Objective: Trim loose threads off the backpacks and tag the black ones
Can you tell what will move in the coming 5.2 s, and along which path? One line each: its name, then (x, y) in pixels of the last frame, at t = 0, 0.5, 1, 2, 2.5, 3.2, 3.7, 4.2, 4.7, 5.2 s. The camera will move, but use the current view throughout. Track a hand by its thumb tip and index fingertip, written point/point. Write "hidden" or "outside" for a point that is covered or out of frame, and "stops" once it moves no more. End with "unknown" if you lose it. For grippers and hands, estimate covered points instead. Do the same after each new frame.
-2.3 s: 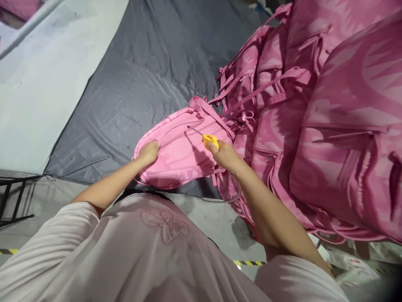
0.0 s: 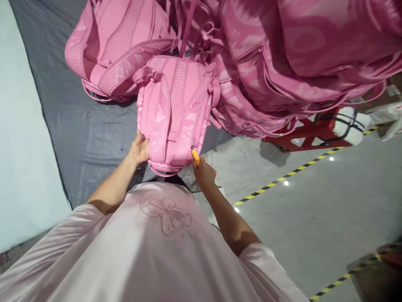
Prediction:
yellow air blow gun: (195, 157) (196, 153) (202, 198) (199, 183) (198, 176) (193, 174) (190, 172) (204, 167) (175, 146) (204, 144)
pink backpack: (175, 113) (173, 111) (174, 112) (178, 119) (169, 133) (181, 132) (161, 123) (159, 119) (166, 115) (173, 113)
left hand: (139, 128)/(159, 135) (141, 129)/(157, 139) (139, 129)/(158, 139) (159, 149)/(152, 124) (161, 192)/(159, 174) (200, 136)/(200, 137) (167, 97)/(171, 96) (158, 82)/(160, 84) (164, 91)/(165, 94) (176, 85)/(172, 90)
right hand: (193, 160)/(199, 162) (193, 156)/(200, 159) (198, 196)/(200, 198) unknown

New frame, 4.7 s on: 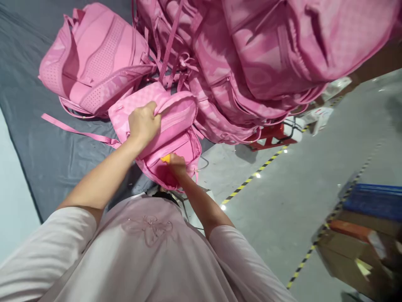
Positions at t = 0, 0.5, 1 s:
yellow air blow gun: (166, 159) (193, 156) hidden
left hand: (156, 113)/(156, 115) (166, 108)/(162, 111) (171, 116)/(168, 118)
right hand: (168, 161)/(171, 159) (194, 159)/(200, 157) unknown

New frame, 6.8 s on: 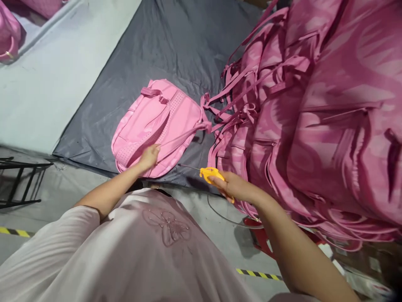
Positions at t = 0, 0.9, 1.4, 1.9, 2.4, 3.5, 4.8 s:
yellow air blow gun: (212, 176) (163, 182) (173, 179) (174, 179) (160, 207) (193, 187) hidden
pink backpack: (157, 128) (162, 126) (165, 124) (168, 125) (172, 123) (188, 114) (165, 131)
left hand: (161, 152)/(163, 150) (135, 138)/(139, 143) (134, 132)/(146, 142) (138, 135)/(148, 143) (148, 136)/(144, 142) (177, 128)/(179, 124) (168, 152)/(175, 153)
right hand: (212, 172)/(211, 175) (161, 186)/(166, 188) (169, 183)/(174, 187) (169, 181)/(173, 185) (156, 206)/(160, 210) (182, 187)/(188, 188) (171, 158)/(175, 156)

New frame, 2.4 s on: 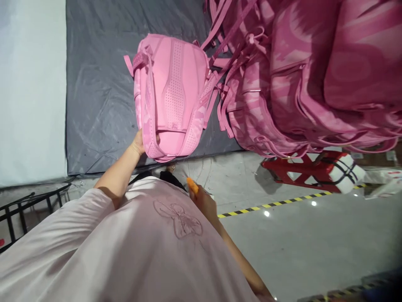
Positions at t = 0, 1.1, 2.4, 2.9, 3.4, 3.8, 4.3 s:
yellow air blow gun: (192, 186) (219, 155) hidden hidden hidden (171, 142) (190, 129)
pink backpack: (172, 96) (192, 75) (177, 105) (150, 96) (150, 93) (162, 93) (177, 86)
left hand: (152, 123)/(151, 131) (184, 97)/(184, 93) (189, 128)/(196, 125) (152, 89)/(154, 93) (144, 74)/(145, 86) (162, 79)/(159, 88) (163, 66)/(159, 78)
right hand: (189, 187)/(193, 189) (208, 159)/(212, 158) (186, 135)/(188, 131) unknown

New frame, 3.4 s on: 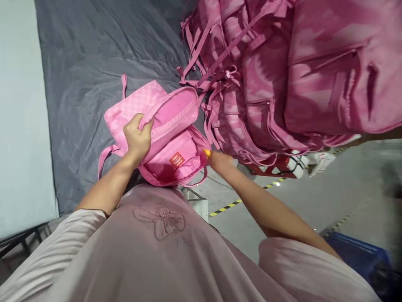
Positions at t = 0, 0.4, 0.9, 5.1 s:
yellow air blow gun: hidden (170, 164) (186, 149) (193, 156)
pink backpack: (157, 134) (167, 132) (181, 125) (182, 126)
left hand: (152, 119)/(151, 127) (168, 121)/(163, 127) (168, 111)/(163, 119) (192, 121)/(190, 95)

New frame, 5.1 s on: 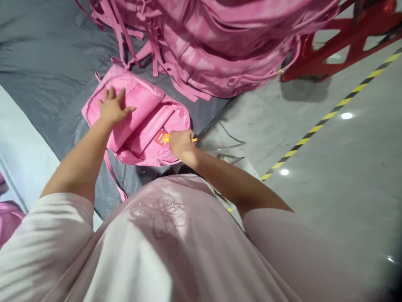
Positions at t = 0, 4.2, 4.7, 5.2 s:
yellow air blow gun: (168, 138) hidden (167, 86) (146, 89)
pink backpack: hidden (124, 87) (116, 134) (123, 152)
left hand: (139, 109)/(122, 88) (167, 86)/(154, 72) (117, 154)/(102, 146) (102, 182)/(113, 178)

